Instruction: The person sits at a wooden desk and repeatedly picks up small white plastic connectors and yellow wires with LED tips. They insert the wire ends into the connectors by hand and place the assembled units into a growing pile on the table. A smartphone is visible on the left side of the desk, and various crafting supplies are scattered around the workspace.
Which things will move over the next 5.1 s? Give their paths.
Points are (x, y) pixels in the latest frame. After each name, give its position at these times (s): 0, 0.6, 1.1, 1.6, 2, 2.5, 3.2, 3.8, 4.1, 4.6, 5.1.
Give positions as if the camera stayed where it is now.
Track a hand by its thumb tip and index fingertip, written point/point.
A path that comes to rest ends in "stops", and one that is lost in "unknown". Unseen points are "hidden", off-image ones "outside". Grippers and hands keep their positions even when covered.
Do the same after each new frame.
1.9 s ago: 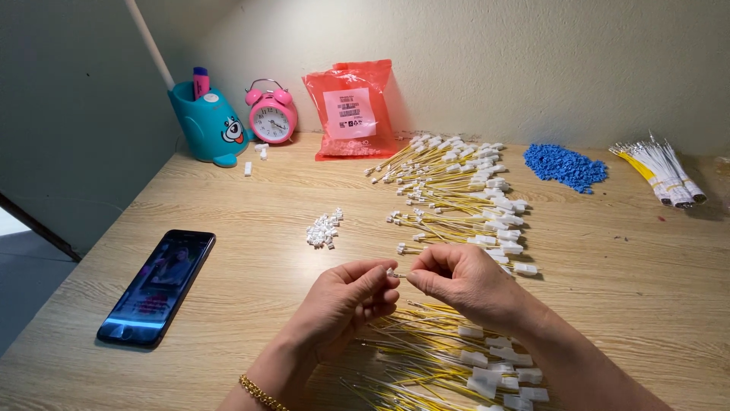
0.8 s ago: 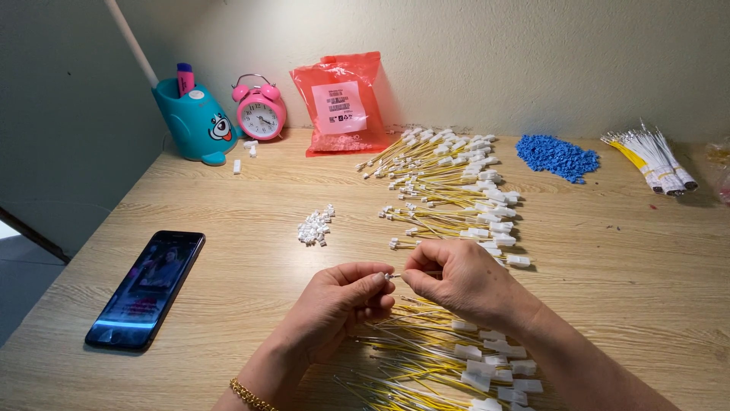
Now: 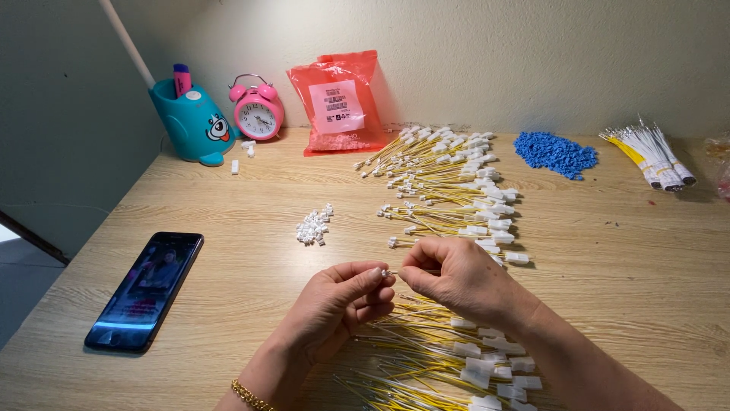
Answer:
yellow and white wire pair with white plug: hidden hidden hidden hidden hidden (450, 303) (450, 303) (449, 298) (441, 278) (439, 269) (395, 265)
left hand: (379, 273)/(385, 269) (381, 273)/(386, 272) (379, 272)/(387, 273) (381, 270)/(387, 272) (380, 264)/(389, 267) (363, 252)/(366, 241) (391, 288)/(396, 278) (384, 278)/(389, 264) (410, 267)/(401, 237) (396, 270)/(395, 283) (388, 265)/(389, 281)
right hand: (405, 274)/(410, 282) (405, 277)/(411, 285) (405, 277)/(412, 287) (397, 275)/(402, 285) (394, 269)/(398, 280) (436, 227)/(428, 222) (486, 324)/(479, 306) (484, 306)/(478, 290) (483, 280)/(472, 257) (495, 279)/(475, 241) (403, 267)/(399, 269)

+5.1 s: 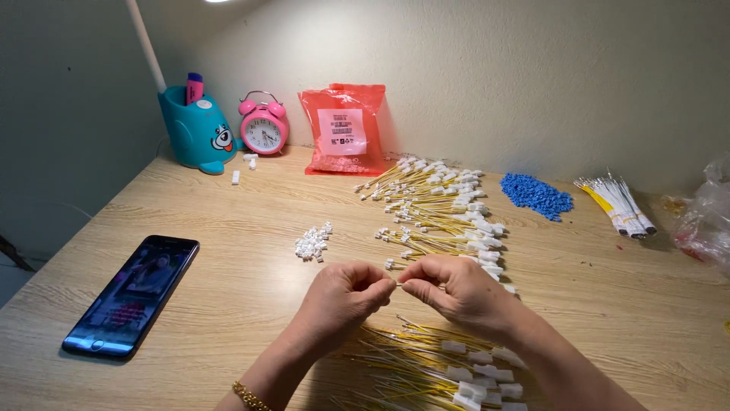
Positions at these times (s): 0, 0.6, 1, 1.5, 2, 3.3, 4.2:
left hand: (392, 284)/(392, 300) (380, 278)/(386, 275) (379, 282)/(384, 283) stops
right hand: (406, 287)/(401, 289) (397, 275)/(400, 284) (395, 282)/(391, 285) (399, 273)/(399, 281) (397, 276)/(398, 282) (395, 280)/(393, 284) (395, 282)/(396, 288)

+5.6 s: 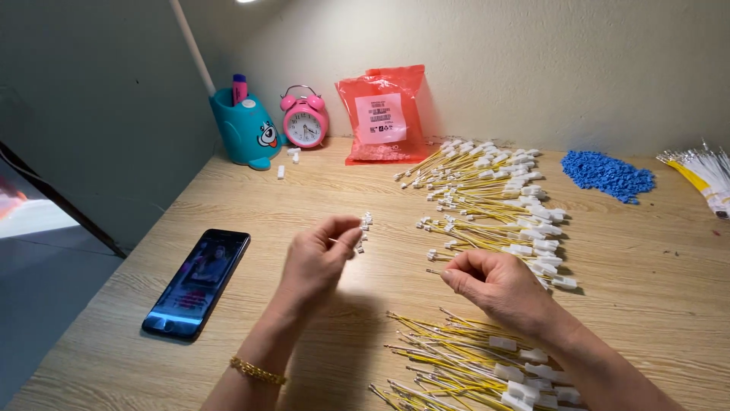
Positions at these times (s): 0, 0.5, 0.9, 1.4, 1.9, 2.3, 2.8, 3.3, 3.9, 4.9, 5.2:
yellow and white wire pair with white plug: (437, 273) (432, 275) (430, 277) (431, 274) (442, 285) (442, 286) (441, 287) (440, 286) hidden hidden hidden
yellow and white wire pair with white plug: hidden hidden hidden hidden hidden hidden hidden hidden (475, 327) (480, 305) (478, 294)
left hand: (358, 233)/(362, 226) (355, 247)/(359, 253) (361, 260)/(368, 245) (389, 266)/(392, 269) (425, 282)/(429, 276) (425, 283)/(430, 278) (428, 285)/(433, 280) (433, 288)/(437, 281) (421, 281)/(427, 265) (460, 295)/(451, 266) (473, 301)/(481, 305)
right hand: (445, 275)/(449, 286) (441, 278)/(445, 288) (439, 279)/(444, 291) (439, 276)/(443, 289) (449, 286)/(453, 299) (450, 288)/(454, 298) (452, 289)/(456, 300) (445, 288)/(449, 301) (486, 276)/(478, 273) (521, 289)/(513, 299) (504, 287)/(499, 298)

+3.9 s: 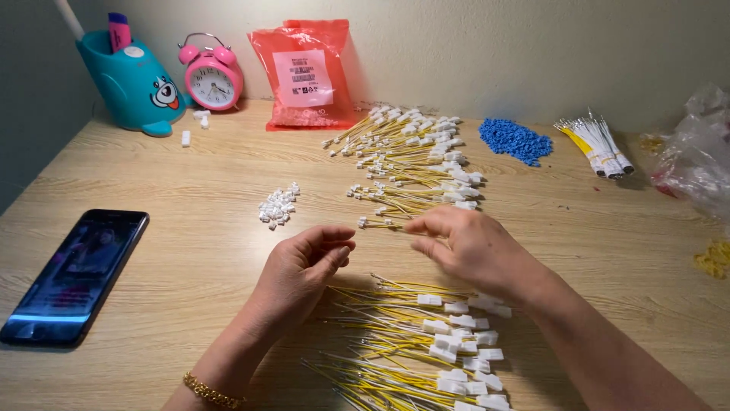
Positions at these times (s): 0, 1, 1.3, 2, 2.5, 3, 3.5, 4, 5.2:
yellow and white wire pair with white plug: (405, 291) (409, 268) (407, 257) (396, 251) (350, 261) (351, 247) stops
left hand: (351, 251)/(357, 234) (389, 260)/(380, 231) (403, 265)/(410, 268) (343, 264)/(342, 275) (347, 265)/(346, 277) (325, 235)/(333, 243) (342, 248)/(344, 254) (343, 248)/(345, 256) (340, 238)/(344, 254)
right hand: (414, 240)/(407, 238) (447, 249)/(440, 259) (431, 248)/(427, 259) (449, 220)/(437, 238) (347, 269)/(342, 276) (359, 250)/(365, 267) (358, 252)/(348, 263) (359, 248)/(356, 258) (361, 244)/(362, 254)

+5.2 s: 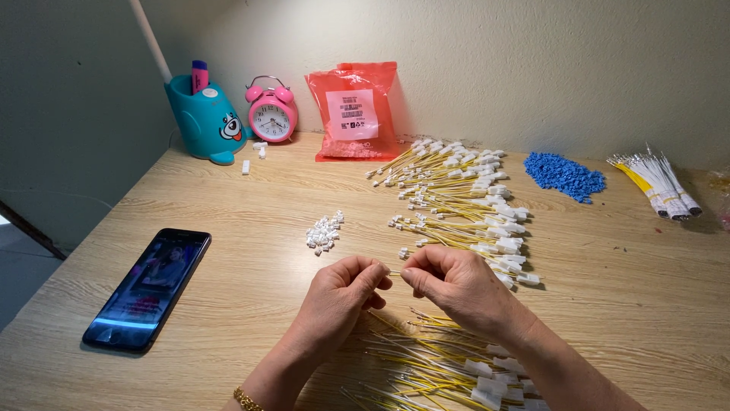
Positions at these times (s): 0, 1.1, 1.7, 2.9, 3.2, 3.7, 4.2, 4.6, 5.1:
left hand: (383, 266)/(387, 282) (385, 269)/(386, 282) (387, 271)/(387, 281) (321, 251)/(307, 253) (362, 248)/(365, 250) (383, 262)/(386, 264) (382, 265)/(389, 268) stops

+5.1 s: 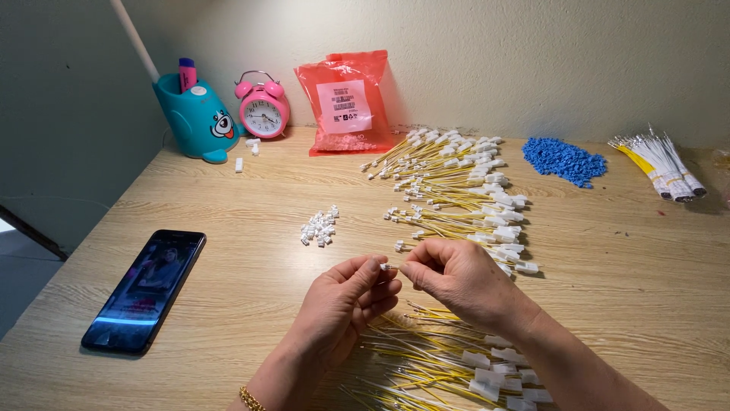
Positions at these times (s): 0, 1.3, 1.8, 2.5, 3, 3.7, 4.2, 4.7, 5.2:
yellow and white wire pair with white plug: hidden hidden (477, 320) (486, 319) (482, 325) (521, 279) (484, 300) (453, 287) (453, 282)
left hand: (379, 261)/(386, 266) (381, 260)/(389, 272) (371, 260)/(371, 247) (458, 371)/(451, 331) (456, 373)/(441, 351) (452, 372)/(426, 366) (488, 303)/(479, 303) (443, 293)/(445, 305) (423, 287)/(414, 262)
right hand: (405, 268)/(410, 282) (397, 271)/(401, 285) (451, 228)/(446, 223) (525, 329)/(520, 328) (525, 332)/(507, 314) (594, 292)/(577, 268) (498, 294)/(485, 263) (471, 283)/(465, 286) (499, 268)/(497, 271)

